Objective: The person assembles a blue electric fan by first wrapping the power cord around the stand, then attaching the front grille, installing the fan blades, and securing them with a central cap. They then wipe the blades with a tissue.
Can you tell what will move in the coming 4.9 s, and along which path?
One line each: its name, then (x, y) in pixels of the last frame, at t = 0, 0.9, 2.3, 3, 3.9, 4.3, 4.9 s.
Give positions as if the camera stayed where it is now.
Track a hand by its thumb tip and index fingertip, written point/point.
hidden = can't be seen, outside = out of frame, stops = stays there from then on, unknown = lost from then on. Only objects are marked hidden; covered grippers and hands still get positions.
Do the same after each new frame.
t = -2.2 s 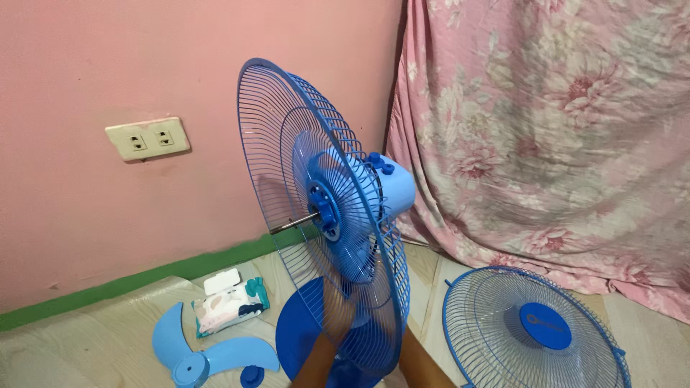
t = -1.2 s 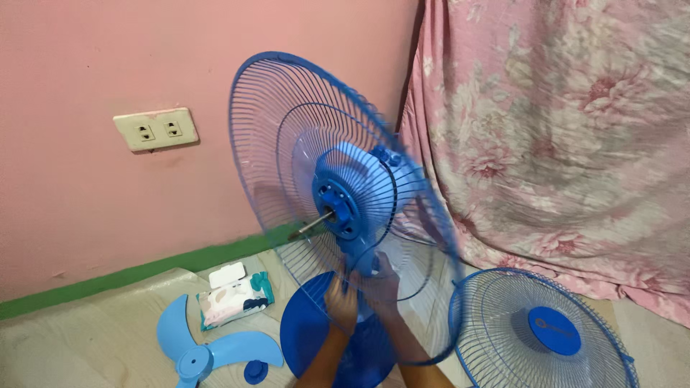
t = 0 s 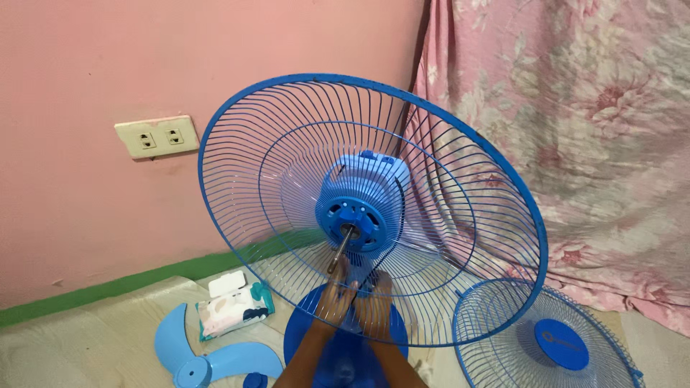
blue electric fan with rear grille: (358, 218) (370, 215) (371, 212) (364, 200) (364, 211) stops
left hand: (355, 286)/(342, 261) (360, 278)/(345, 262) (355, 279)/(351, 273) (267, 290)/(275, 276) (219, 220)/(218, 227) stops
right hand: (358, 292)/(370, 277) (364, 284)/(373, 266) (360, 285)/(370, 265) (434, 285)/(437, 266) (501, 236)/(498, 240) (500, 242)/(496, 247) (500, 247)/(494, 246)

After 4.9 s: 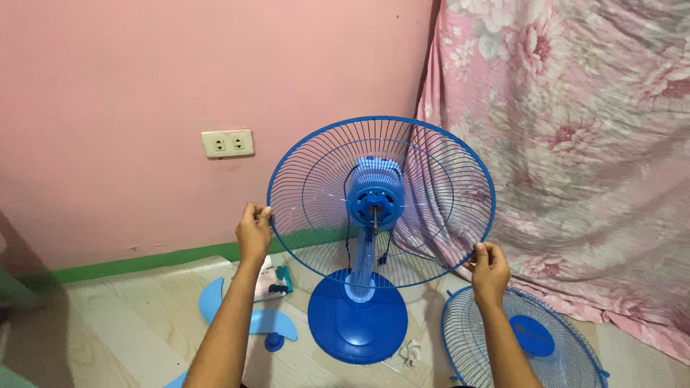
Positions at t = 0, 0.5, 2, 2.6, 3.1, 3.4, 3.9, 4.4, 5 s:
light blue three-blade fan propeller: (218, 315) (218, 315) (218, 315) (218, 315) (218, 315) (228, 315) (225, 321) (222, 313) (212, 299)
left hand: (268, 207)/(266, 213) (273, 210)/(271, 215) (230, 268)/(225, 267) (210, 307)/(205, 306) (222, 344)/(211, 345) (228, 349)/(228, 348) (232, 352)/(230, 348) (226, 341)/(225, 334) (213, 308)/(210, 309)
right hand: (479, 244)/(475, 245) (486, 245)/(481, 244) (290, 286)/(292, 281) (274, 312)/(275, 305) (289, 326)/(294, 308) (301, 324)/(305, 311) (303, 324)/(303, 316) (298, 322)/(299, 315) (299, 299)/(299, 291)

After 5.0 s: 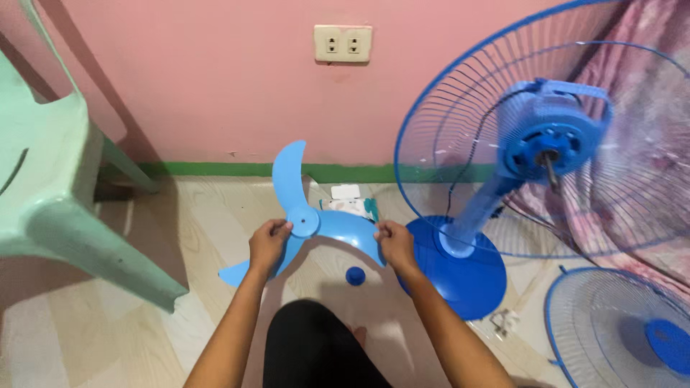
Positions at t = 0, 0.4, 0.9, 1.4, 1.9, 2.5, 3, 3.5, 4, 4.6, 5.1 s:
light blue three-blade fan propeller: (303, 222) (318, 219) (392, 222) (469, 220) (533, 216) (567, 215) (554, 222) (556, 223) (567, 218) (567, 201) (567, 204)
left hand: (290, 225)/(286, 225) (299, 219)/(293, 213) (366, 218)/(357, 204) (431, 214)/(418, 194) (497, 212)/(481, 186) (520, 198)/(505, 176) (525, 222)/(511, 189) (524, 238)/(521, 198) (527, 224)/(533, 191) (502, 204)/(479, 205) (516, 210)/(509, 188)
right hand: (376, 234)/(377, 226) (399, 229)/(400, 220) (478, 240)/(481, 227) (557, 255)/(561, 244) (610, 269)/(619, 259) (581, 226)/(592, 178) (519, 240)/(520, 212) (509, 236)/(521, 213) (511, 231)/(520, 210) (522, 215)/(533, 191) (524, 212)/(531, 190)

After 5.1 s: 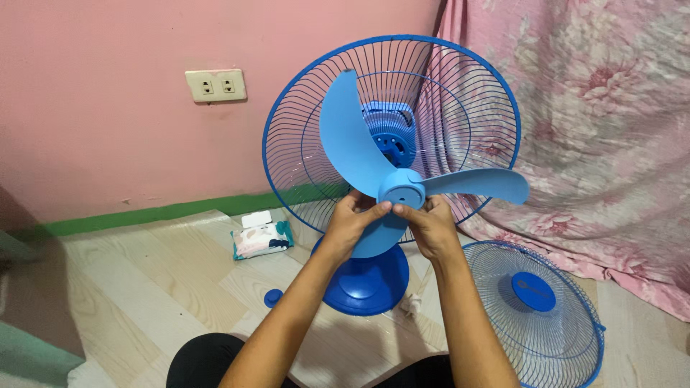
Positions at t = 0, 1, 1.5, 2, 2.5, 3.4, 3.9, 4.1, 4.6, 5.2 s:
light blue three-blade fan propeller: (402, 192) (405, 200) (406, 200) (400, 208) (397, 211) (398, 206) (393, 203) (398, 201) (404, 196) (397, 190)
left hand: (386, 205)/(384, 189) (396, 211)/(391, 200) (395, 215)/(391, 195) (391, 224)/(387, 202) (389, 229)/(388, 215) (389, 221)/(391, 210) (383, 218)/(385, 203) (386, 219)/(386, 212) (402, 212)/(396, 180) (389, 210)/(388, 180)
right hand: (396, 207)/(402, 188) (407, 210)/(406, 199) (409, 212)/(412, 195) (402, 221)/(407, 199) (400, 227)/(416, 195) (400, 220)/(412, 191) (394, 216)/(405, 184) (398, 215)/(412, 186) (405, 209)/(418, 174) (395, 206)/(406, 173)

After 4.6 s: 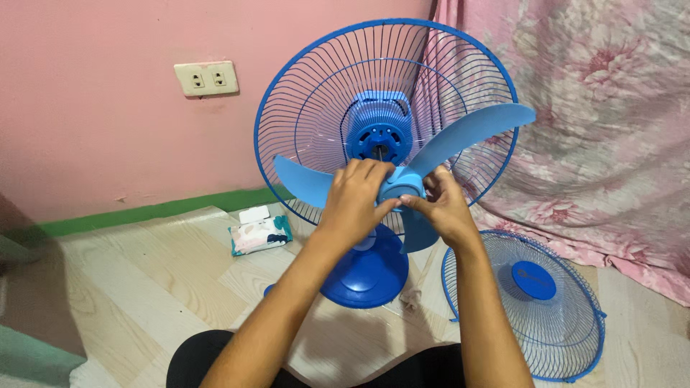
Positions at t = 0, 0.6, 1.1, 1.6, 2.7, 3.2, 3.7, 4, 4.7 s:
light blue three-blade fan propeller: (400, 188) (393, 181) (391, 182) (390, 186) (390, 181) (390, 178) (388, 176) stops
left hand: (397, 203)/(391, 171) (385, 202)/(383, 172) (384, 199)/(385, 170) (385, 203)/(380, 171) (385, 198)/(378, 164) (383, 196)/(379, 162) (383, 192)/(379, 159) (383, 190)/(378, 158) (382, 186)/(383, 157)
right hand: (401, 201)/(413, 165) (391, 198)/(401, 164) (388, 198)/(399, 161) (389, 202)/(399, 168) (388, 197)/(398, 165) (393, 193)/(399, 158) (393, 189)/(397, 159) stops

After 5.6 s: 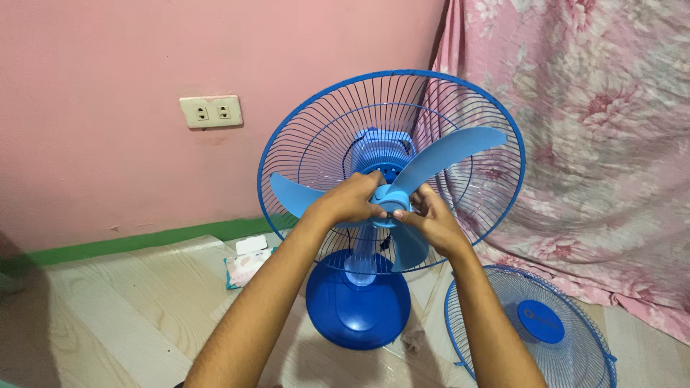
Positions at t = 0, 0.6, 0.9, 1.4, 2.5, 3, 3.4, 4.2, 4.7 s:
left hand: (383, 218)/(378, 192) (379, 217)/(380, 189) (380, 217)/(380, 190) (382, 217)/(383, 189) (381, 216)/(384, 183) (380, 213)/(375, 183) (371, 228)/(363, 204) (268, 264)/(258, 252) (243, 291)/(235, 281)
right hand: (394, 215)/(397, 185) (393, 215)/(395, 186) (394, 215)/(396, 185) (394, 215)/(395, 185) (394, 214)/(401, 184) (400, 213)/(413, 194) (411, 221)/(417, 212) (330, 282)/(333, 274) (314, 301)/(317, 296)

